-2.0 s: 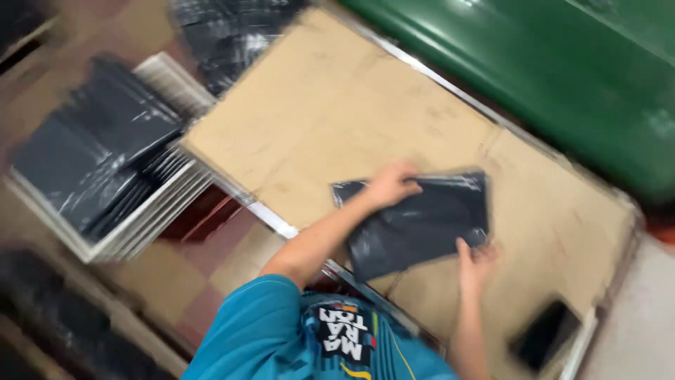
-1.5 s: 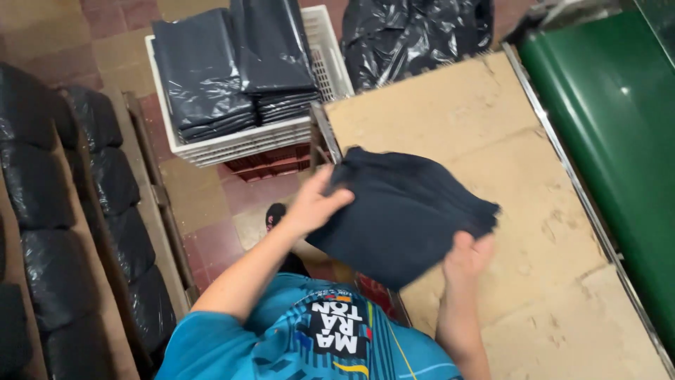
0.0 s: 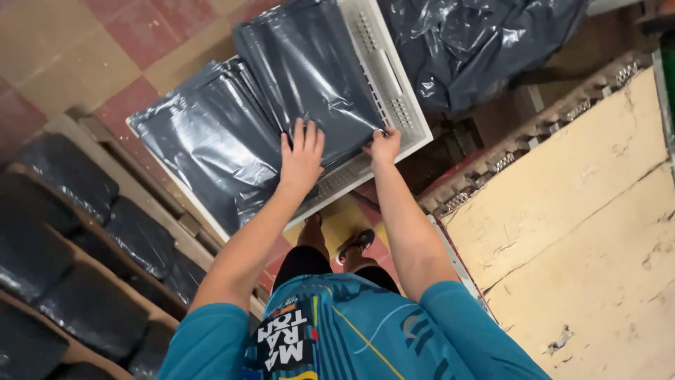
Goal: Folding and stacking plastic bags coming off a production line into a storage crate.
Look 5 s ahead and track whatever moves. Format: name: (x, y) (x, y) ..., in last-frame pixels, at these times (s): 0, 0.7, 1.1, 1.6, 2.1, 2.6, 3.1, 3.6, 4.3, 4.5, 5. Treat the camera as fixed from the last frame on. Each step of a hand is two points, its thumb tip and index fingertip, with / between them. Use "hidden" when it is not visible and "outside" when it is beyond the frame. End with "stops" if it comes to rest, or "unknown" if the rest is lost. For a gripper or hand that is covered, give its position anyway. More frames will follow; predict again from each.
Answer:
left hand: (321, 172)/(322, 134) (328, 120)/(320, 98) (343, 64)/(325, 9) (335, 56)/outside (325, 60)/(301, 2) (262, 127)/(226, 86) (349, 245)/(336, 219) (471, 362)/(473, 349) (514, 346)/(513, 337) (537, 317)/(538, 303) (537, 232)/(540, 202)
right hand: (376, 131)/(386, 129) (372, 129)/(382, 125) (298, 165)/(318, 108) (299, 167)/(320, 114) (307, 170)/(316, 130) (276, 238)/(258, 215) (362, 308)/(354, 286) (547, 332)/(554, 320) (572, 337)/(595, 332) (573, 339)/(595, 335) (571, 338)/(599, 336)

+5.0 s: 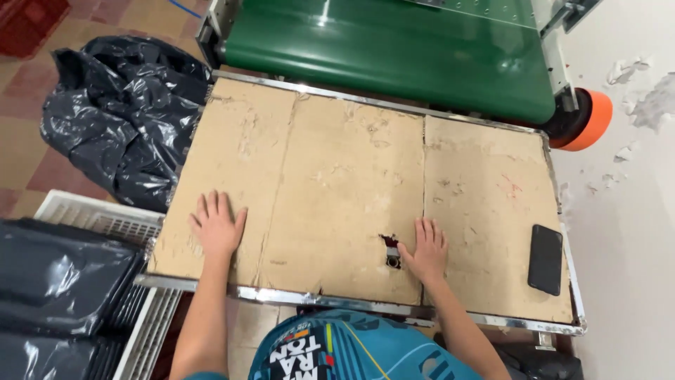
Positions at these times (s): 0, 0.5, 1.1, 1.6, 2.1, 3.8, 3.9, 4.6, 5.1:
black plastic bags: hidden hidden hidden hidden (353, 11) (347, 147) (341, 146) (340, 153) (342, 173)
left hand: (245, 212)/(224, 195) (243, 214)/(223, 198) (243, 213)/(223, 197) (303, 173)/(297, 166) (336, 86)/(336, 97) unknown
right hand: (399, 242)/(417, 219) (408, 207)/(436, 193) (410, 206)/(436, 193) (409, 207)/(434, 195) (408, 207)/(434, 195) (484, 161)/(487, 156) (464, 159)/(474, 159) (459, 233)/(474, 225) (447, 279)/(468, 264)

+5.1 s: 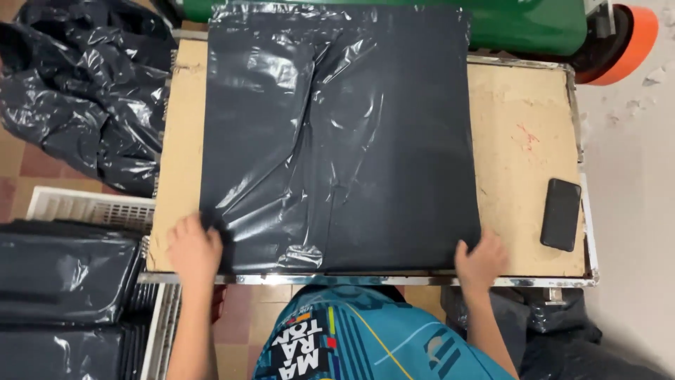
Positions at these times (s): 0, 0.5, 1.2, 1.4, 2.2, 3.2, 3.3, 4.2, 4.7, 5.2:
black plastic bags: (337, 142) (338, 146) (333, 148) (333, 145) (335, 172) (344, 152) (345, 164) (344, 181) (346, 176) (347, 175)
left hand: (214, 231)/(200, 217) (227, 125)/(221, 128) (317, 123)/(307, 97) (331, 120)/(323, 95) (192, 127)/(198, 104) (202, 84)/(200, 81) (192, 124)/(198, 124) (284, 194)/(271, 170) (251, 123)/(234, 140) (338, 175)/(334, 149)
right hand: (457, 242)/(479, 226) (353, 171)/(361, 141) (436, 56)/(468, 51) (441, 47)/(466, 35) (468, 129)/(456, 124) (486, 86)/(484, 85) (493, 122)/(489, 125) (395, 188)/(400, 171) (443, 117)/(453, 137) (339, 165)/(345, 139)

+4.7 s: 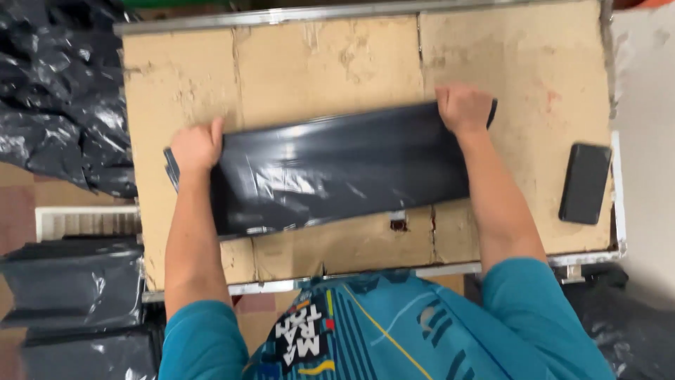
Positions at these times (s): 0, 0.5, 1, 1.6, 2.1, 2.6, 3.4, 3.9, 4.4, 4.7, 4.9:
black plastic bags: (335, 169) (331, 176) (329, 173) (346, 210) (407, 169) (392, 181) (398, 185) (317, 240) outside outside outside
left hand: (224, 125)/(212, 144) (322, 177)/(314, 149) (248, 241)/(230, 220) (318, 265)/(309, 257) (322, 182)/(323, 186) (322, 207)/(319, 213) (372, 151)/(357, 141) (260, 345)/(241, 340) outside outside outside
right hand: (438, 89)/(452, 111) (322, 164)/(325, 134) (373, 188)/(379, 161) (306, 285)/(306, 266) (408, 235)/(400, 222) (420, 231)/(418, 217) (426, 217)/(434, 218) (360, 260)/(359, 247) (152, 370)/(143, 360) (99, 365)/(95, 350) (104, 359)/(102, 345)

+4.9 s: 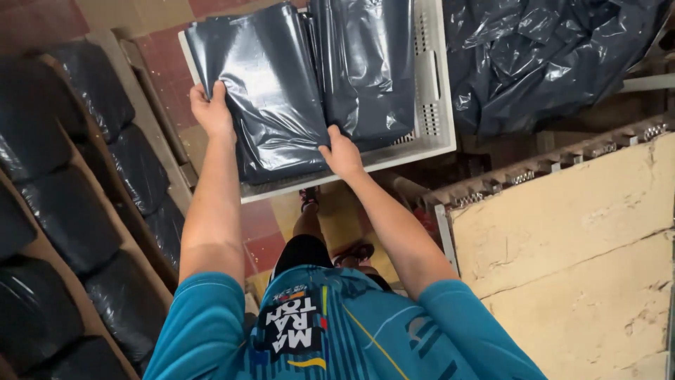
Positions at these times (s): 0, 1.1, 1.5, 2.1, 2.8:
black plastic bags: (262, 93) (289, 110) stops
left hand: (216, 81)/(211, 87) (313, 63)/(250, 39) (318, 176)/(309, 168) (473, 353)/(478, 340) (512, 371)/(514, 362)
right hand: (321, 145)/(328, 133) (298, 204)/(284, 176) (370, 243)/(384, 256) outside outside

